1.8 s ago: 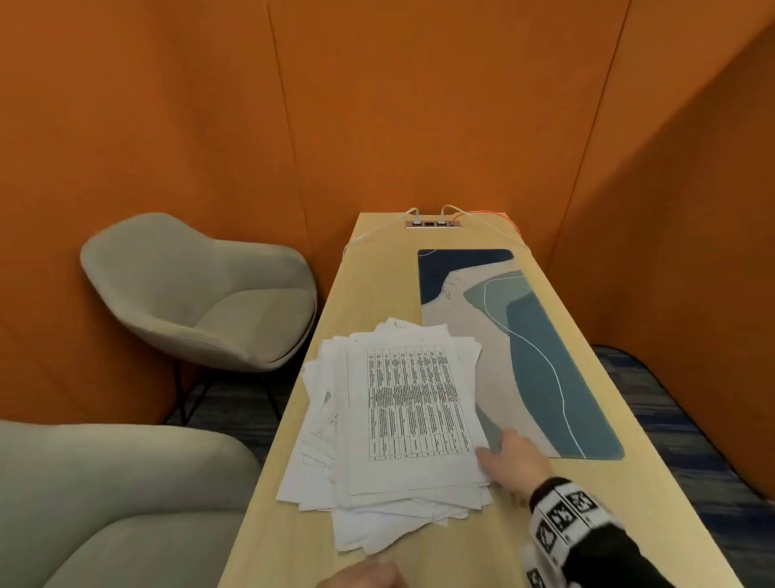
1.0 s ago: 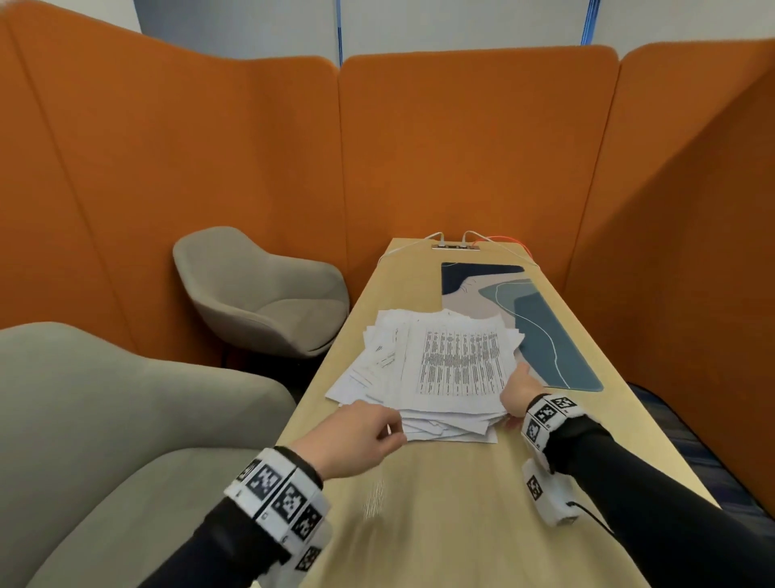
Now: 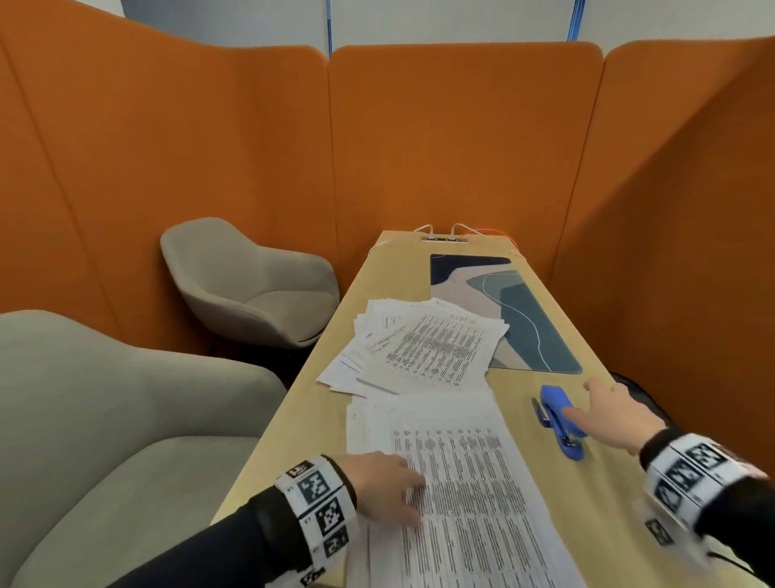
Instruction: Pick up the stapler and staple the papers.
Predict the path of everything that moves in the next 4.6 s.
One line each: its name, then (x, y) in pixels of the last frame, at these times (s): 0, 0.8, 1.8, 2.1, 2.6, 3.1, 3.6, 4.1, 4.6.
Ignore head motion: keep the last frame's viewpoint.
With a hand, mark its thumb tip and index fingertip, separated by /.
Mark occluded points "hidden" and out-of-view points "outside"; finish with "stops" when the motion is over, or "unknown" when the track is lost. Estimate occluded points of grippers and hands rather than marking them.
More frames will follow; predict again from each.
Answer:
blue stapler: (561, 419) (478, 464) (447, 445) (442, 442) (425, 425) (417, 425) (403, 410) (497, 458) (487, 438)
set of printed sheets with table: (458, 495) (454, 527) (440, 514) (440, 514) (440, 514) (440, 514) (440, 514) (455, 518) (455, 516)
left hand: (424, 516)/(424, 481) (406, 502)/(406, 451) (421, 507)/(413, 429) (421, 504)/(410, 429) (418, 494)/(401, 423) (413, 498)/(396, 425) (412, 498)/(392, 424) (441, 496)/(429, 442) (465, 490)/(440, 420)
right hand: (566, 404)/(586, 389) (466, 459)/(474, 451) (441, 449)/(447, 424) (438, 438)/(442, 405) (429, 433)/(436, 398) (424, 430)/(429, 399) (406, 417)/(415, 394) (489, 450)/(485, 422) (484, 428)/(478, 405)

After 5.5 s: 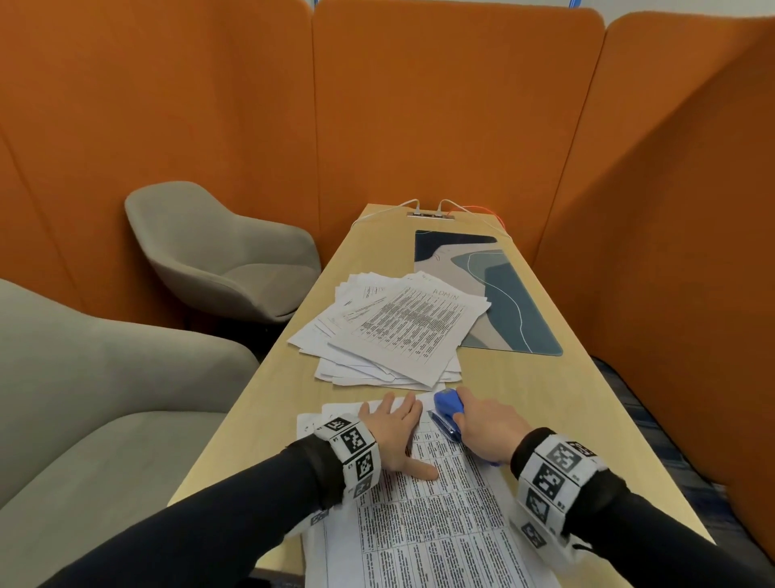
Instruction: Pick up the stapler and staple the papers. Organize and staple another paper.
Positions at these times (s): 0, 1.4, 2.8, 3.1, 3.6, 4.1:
blue stapler: (451, 413) (434, 394) (493, 415) (563, 455) (594, 471) (594, 471)
left hand: (435, 475)/(419, 398) (435, 469)/(413, 392) (439, 371)/(442, 368) (480, 384)/(484, 393) (732, 464)/(733, 474) outside
right hand: (458, 414)/(456, 394) (442, 402)/(448, 374) (498, 412)/(495, 394) (561, 442)/(566, 434) (713, 445)/(710, 451) outside

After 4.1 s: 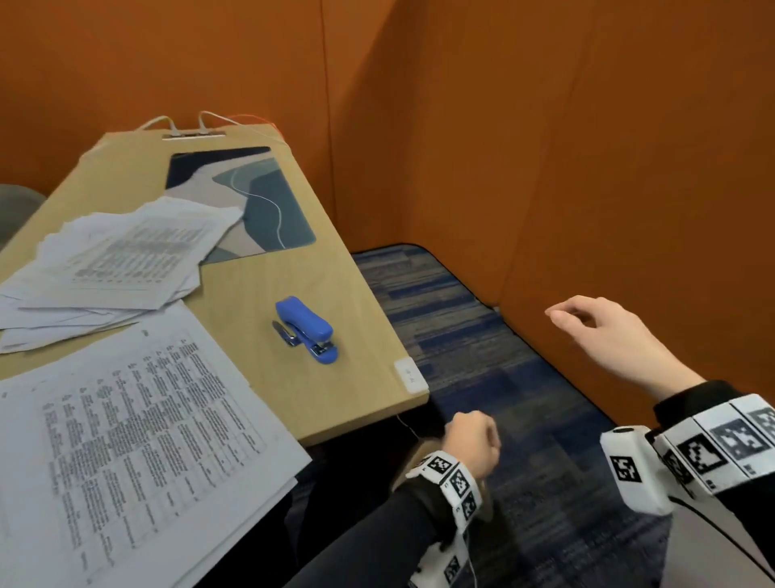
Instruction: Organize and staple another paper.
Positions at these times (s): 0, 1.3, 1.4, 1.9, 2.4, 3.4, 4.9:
set of printed sheets with table: (139, 443) (139, 443) (139, 443) (125, 425) (108, 435) (96, 399) outside
left hand: (493, 446)/(503, 451) (146, 324)/(148, 338) (62, 340)/(56, 345) (32, 406)/(8, 381) (14, 404)/(19, 392) (5, 348)/outside outside
right hand: (551, 310)/(543, 312) (236, 316)/(240, 326) (219, 334)/(226, 341) (166, 360)/(197, 343) (146, 358)/(157, 366) (151, 341)/(170, 313) (47, 188)/(50, 173)

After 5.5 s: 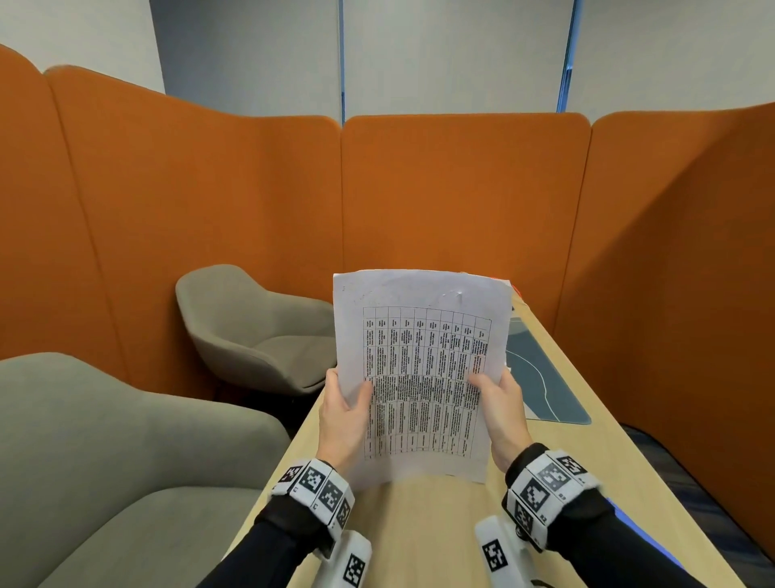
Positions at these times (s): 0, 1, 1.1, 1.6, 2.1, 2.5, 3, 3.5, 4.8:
blue stapler: (642, 533) (642, 533) (642, 533) (620, 544) (417, 395) (398, 393) (392, 386) (459, 376) (635, 486)
set of printed sheets with table: (421, 378) (454, 530) (454, 535) (445, 551) (425, 526) (422, 509) (422, 506) (431, 495) (582, 492)
left hand: (366, 382)/(358, 373) (369, 459)/(368, 457) (368, 469)/(362, 465) (368, 472)/(360, 463) (380, 455)/(368, 450) (395, 452)/(381, 435) (397, 452)/(382, 434) (381, 423)/(389, 427) (457, 429)/(449, 422)
right hand: (472, 374)/(465, 357) (514, 542)/(504, 535) (512, 528)/(510, 523) (592, 518)/(609, 530) (402, 382)/(421, 383) (389, 380)/(406, 390) (379, 375)/(390, 409) (459, 341)/(449, 362) (590, 447)/(635, 487)

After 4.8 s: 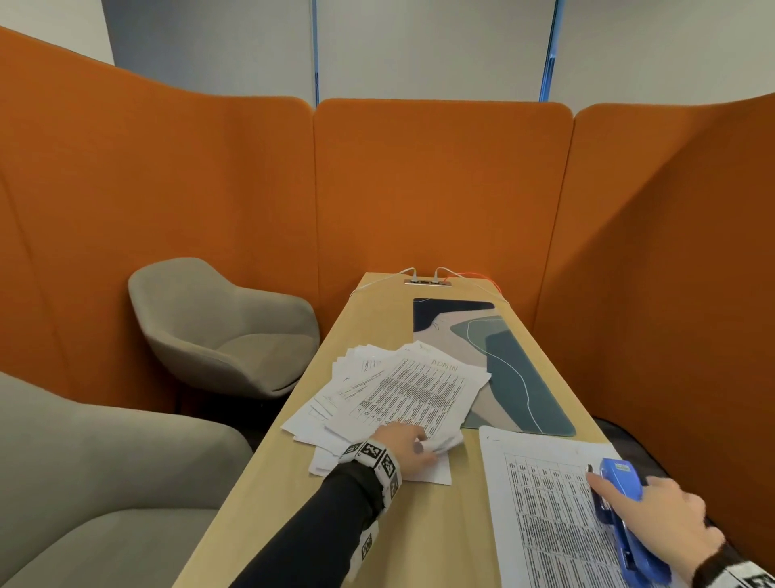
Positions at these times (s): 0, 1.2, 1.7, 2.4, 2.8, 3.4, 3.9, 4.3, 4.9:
blue stapler: (630, 519) (580, 536) (441, 518) (360, 521) (355, 516) (343, 509) (333, 496) (393, 507) (430, 532)
set of printed sheets marked ADMIN: (412, 394) outside outside outside outside outside outside outside outside
left hand: (433, 449)/(425, 439) outside (336, 558)/(316, 537) outside/(316, 494) outside/(316, 496) outside/(309, 491) outside/(307, 491) outside/(327, 493) (391, 579)/(376, 485)
right hand: (579, 471)/(624, 512) (538, 485)/(563, 529) (403, 485)/(430, 505) (337, 528)/(362, 479) (331, 520)/(362, 471) (340, 489)/(336, 460) (332, 484)/(328, 453) (393, 476)/(386, 455) (422, 507)/(406, 471)

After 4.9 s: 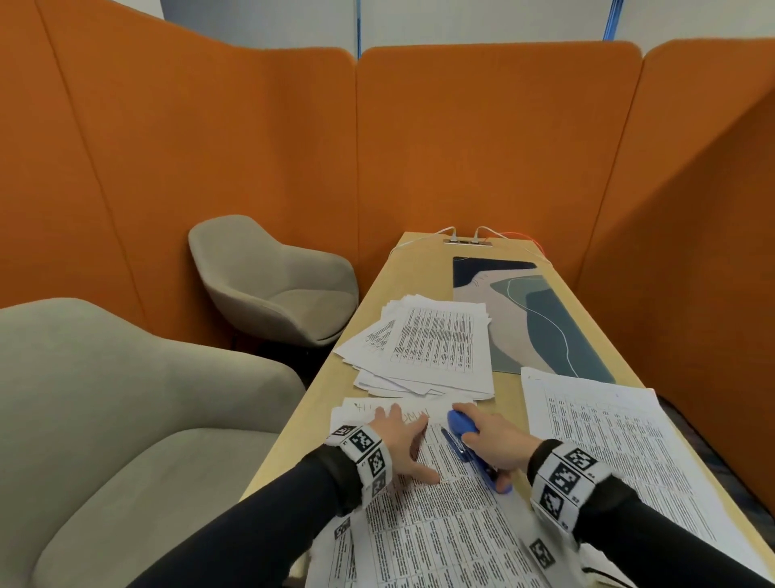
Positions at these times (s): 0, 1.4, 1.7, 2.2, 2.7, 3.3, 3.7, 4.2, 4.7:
blue stapler: (473, 447) (431, 410) (446, 418) (511, 470) (494, 447) (480, 437) (467, 410) (508, 425) (495, 419)
left hand: (438, 483)/(423, 411) (430, 492)/(406, 409) (431, 494)/(408, 409) (459, 486)/(447, 419) (470, 477)/(447, 426) (467, 480)/(449, 405) (467, 480)/(449, 402) (470, 478)/(466, 411) (480, 414)/(473, 406)
right hand: (465, 430)/(451, 401) (433, 412)/(432, 393) (437, 391)/(437, 383) (503, 442)/(492, 416) (485, 425)/(474, 404) (479, 421)/(471, 402) (467, 408)/(470, 394) (505, 402)/(496, 386) (489, 407)/(494, 370)

